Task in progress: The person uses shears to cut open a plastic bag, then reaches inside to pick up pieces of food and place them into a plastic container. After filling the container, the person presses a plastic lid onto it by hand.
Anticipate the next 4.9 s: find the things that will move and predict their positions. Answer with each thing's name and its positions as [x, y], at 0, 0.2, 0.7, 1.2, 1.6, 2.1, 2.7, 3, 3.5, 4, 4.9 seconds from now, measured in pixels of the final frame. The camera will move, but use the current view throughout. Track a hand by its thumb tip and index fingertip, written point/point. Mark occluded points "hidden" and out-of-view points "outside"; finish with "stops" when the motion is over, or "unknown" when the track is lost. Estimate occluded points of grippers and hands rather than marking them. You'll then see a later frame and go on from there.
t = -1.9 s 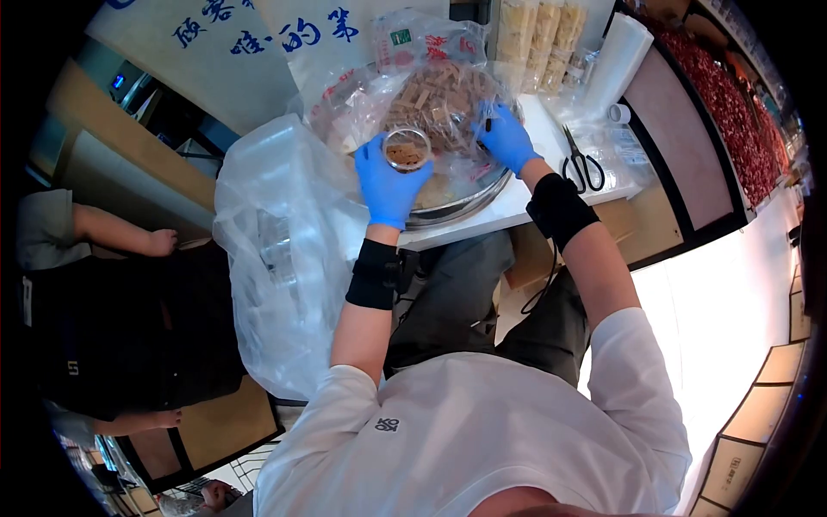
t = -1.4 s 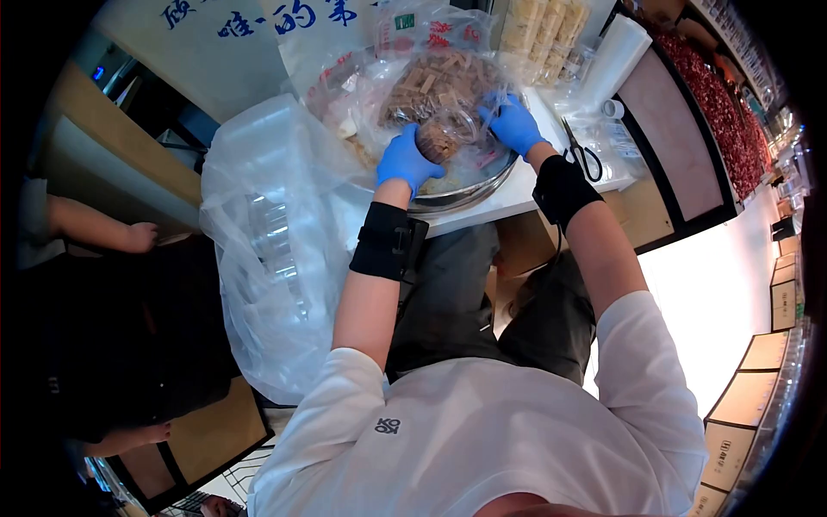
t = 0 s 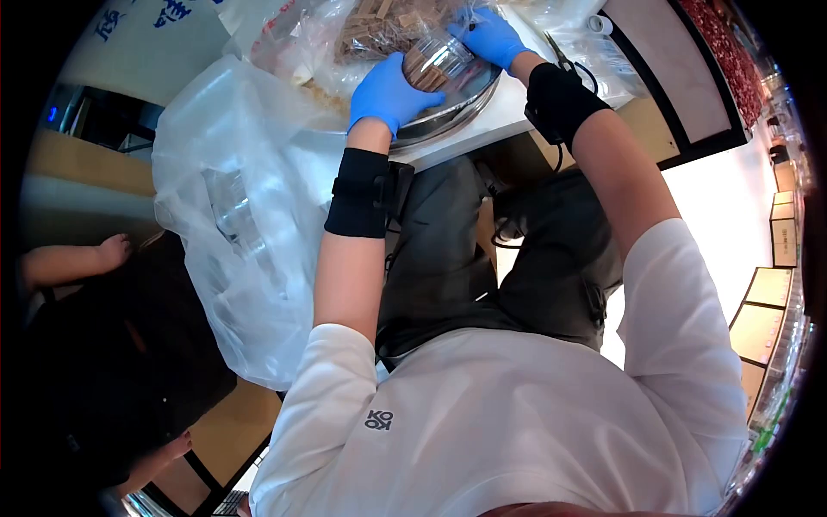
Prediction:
clear plastic jar: [437, 61] [436, 61] [439, 60] [435, 55] [439, 58] [439, 61] [417, 54] [395, 59] [403, 66] [405, 69] [397, 68]
handful of brown snack sticks: hidden hidden hidden hidden [473, 30] [479, 46] [461, 45] [439, 55] [438, 53] [447, 55] [443, 59]
left hand: [442, 95]/[407, 60] [441, 94]/[408, 61] [439, 95]/[405, 57] [438, 95]/[408, 56] [441, 98]/[407, 58] [436, 97]/[405, 52] [420, 86]/[381, 47] [391, 90]/[356, 52] [401, 97]/[366, 52] [411, 93]/[373, 67] [405, 91]/[372, 66]
right hand: [449, 34]/[454, 25] [448, 28]/[454, 28] [449, 27]/[454, 20] [462, 38]/[462, 22] [457, 31]/[457, 21] [474, 25]/[468, 39] [439, 20]/[438, 43] [421, 40]/[414, 55] [424, 36]/[427, 48] [422, 37]/[409, 47] [425, 52]/[402, 53]

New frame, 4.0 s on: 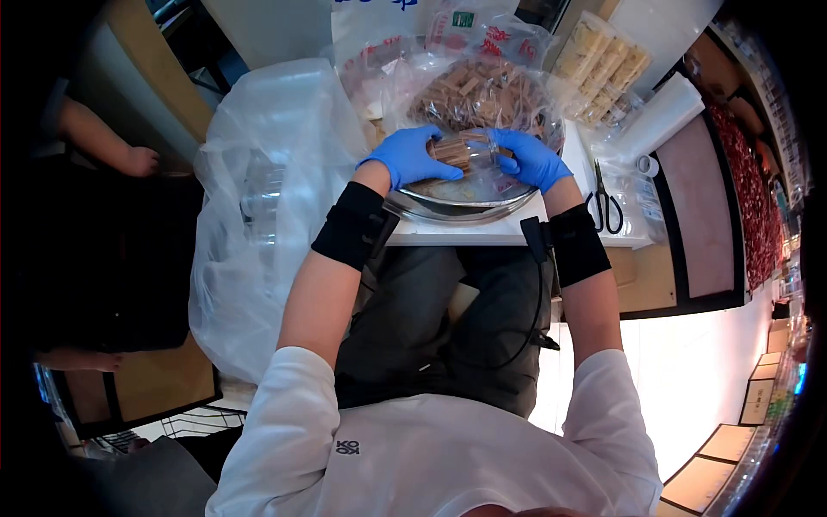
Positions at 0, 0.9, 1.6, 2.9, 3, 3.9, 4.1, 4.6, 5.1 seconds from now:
handful of brown snack sticks: [503, 153] [498, 155] [499, 142] [488, 147] [487, 148] [480, 139] stops

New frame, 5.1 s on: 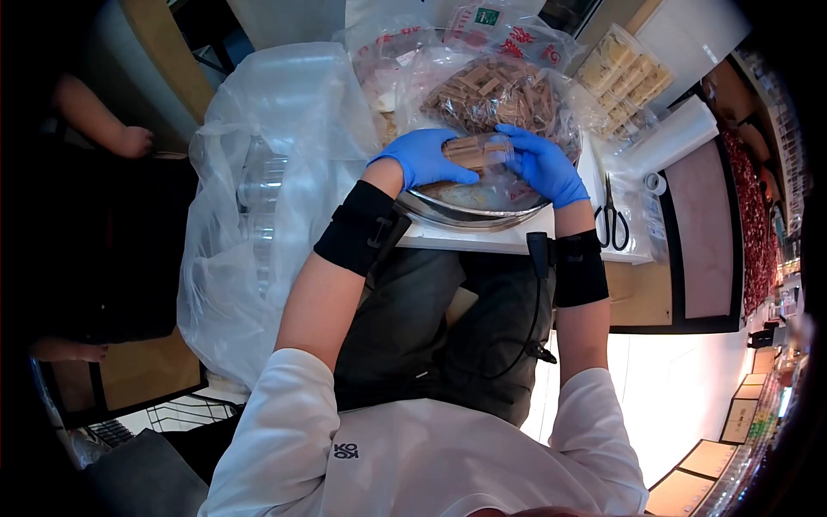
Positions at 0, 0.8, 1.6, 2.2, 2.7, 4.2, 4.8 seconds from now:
left hand: [476, 177]/[457, 148] [476, 180]/[464, 136] [469, 176]/[453, 136] [469, 178]/[453, 135] [469, 175]/[451, 131] [473, 178]/[458, 129] [473, 180]/[459, 133]

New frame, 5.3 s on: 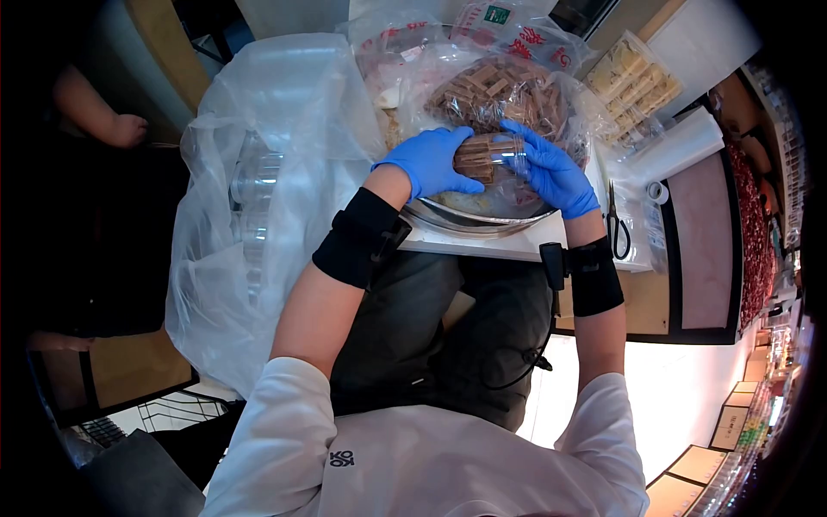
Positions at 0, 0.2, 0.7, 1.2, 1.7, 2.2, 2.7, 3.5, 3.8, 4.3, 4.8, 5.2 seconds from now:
clear plastic jar: [490, 158] [487, 156] [489, 159] [485, 157] [476, 155] [481, 127] [481, 132] [488, 157] [485, 153] [480, 155] [481, 151] [482, 149]
handful of brown snack sticks: hidden hidden hidden hidden [495, 152] [521, 129] [524, 136] [523, 165] [519, 164] [501, 154] [499, 148] [500, 144]
left hand: [480, 186]/[468, 132] [480, 183]/[464, 139] [478, 185]/[467, 136] [477, 182]/[463, 136] [459, 177]/[452, 129] [456, 140]/[455, 85] [464, 154]/[455, 100] [475, 189]/[457, 142] [477, 183]/[459, 134] [478, 183]/[458, 129] [483, 180]/[456, 133] [482, 177]/[455, 127]
right hand: [528, 143]/[505, 120] [511, 154]/[502, 122] [532, 141]/[505, 120] [528, 144]/[504, 122] [514, 146]/[501, 126] [534, 132]/[522, 117] [545, 129]/[535, 120] [517, 141]/[506, 137] [519, 143]/[511, 135] [511, 150]/[506, 144] [519, 144]/[507, 135] [520, 137]/[510, 130]

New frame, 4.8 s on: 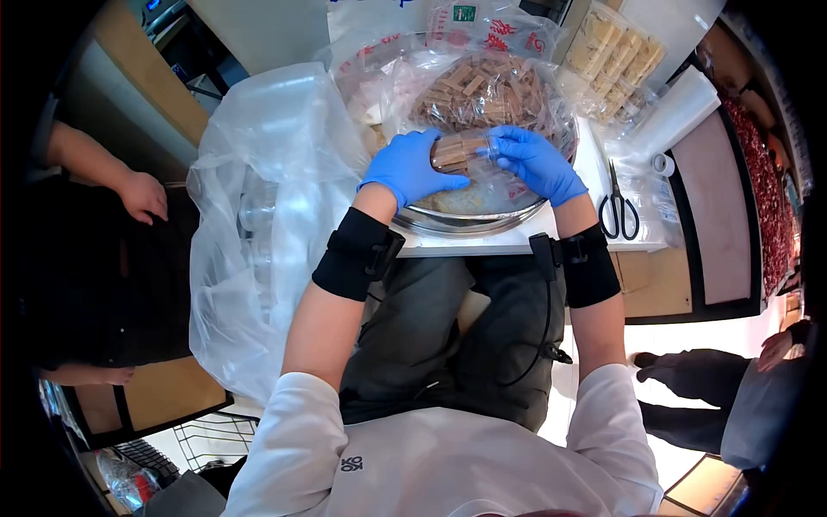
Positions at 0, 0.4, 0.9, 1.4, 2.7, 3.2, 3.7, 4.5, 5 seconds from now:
left hand: [467, 179]/[437, 138] [466, 177]/[435, 132] [457, 167]/[437, 113] [459, 183]/[437, 131] [441, 184]/[435, 131] [442, 181]/[436, 118] [456, 182]/[438, 127] stops
right hand: [499, 138]/[488, 131] [499, 131]/[489, 125] [496, 135]/[491, 134] [494, 135]/[489, 140] [490, 144]/[479, 153] [494, 138]/[476, 139] [504, 131]/[482, 127] [505, 134]/[493, 121] [507, 152]/[484, 121]

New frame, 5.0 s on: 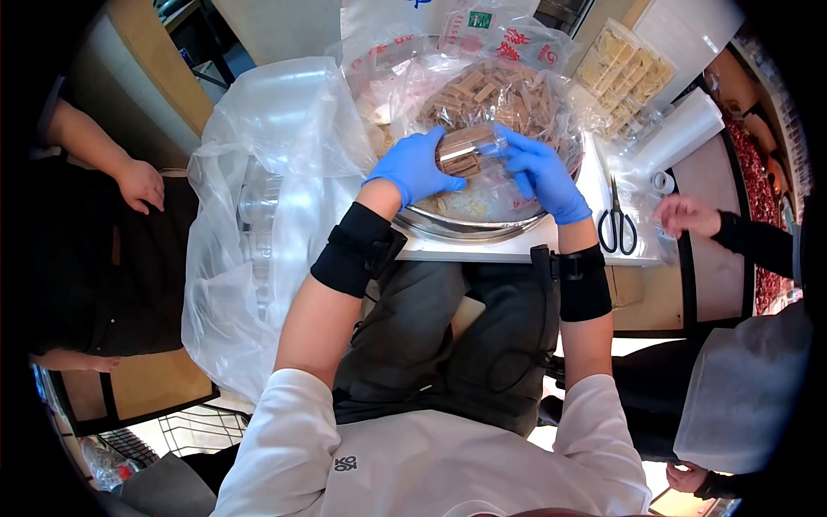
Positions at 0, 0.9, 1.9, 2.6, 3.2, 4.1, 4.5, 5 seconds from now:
clear plastic jar: [469, 149] [475, 153] [474, 162] [455, 133] [479, 164] [431, 137] [457, 145] [465, 147]
left hand: [465, 183]/[444, 133] [466, 185]/[444, 137] [460, 193]/[442, 147] [469, 170]/[443, 123] [476, 195]/[479, 128] [463, 145]/[404, 81] [468, 168]/[429, 82] [469, 190]/[461, 133]
right hand: [515, 162]/[494, 129] [528, 140]/[513, 125] [506, 160]/[491, 126] [533, 126]/[516, 123] [501, 148]/[489, 144] [539, 146]/[531, 149] [548, 134]/[545, 130] [516, 145]/[529, 131]

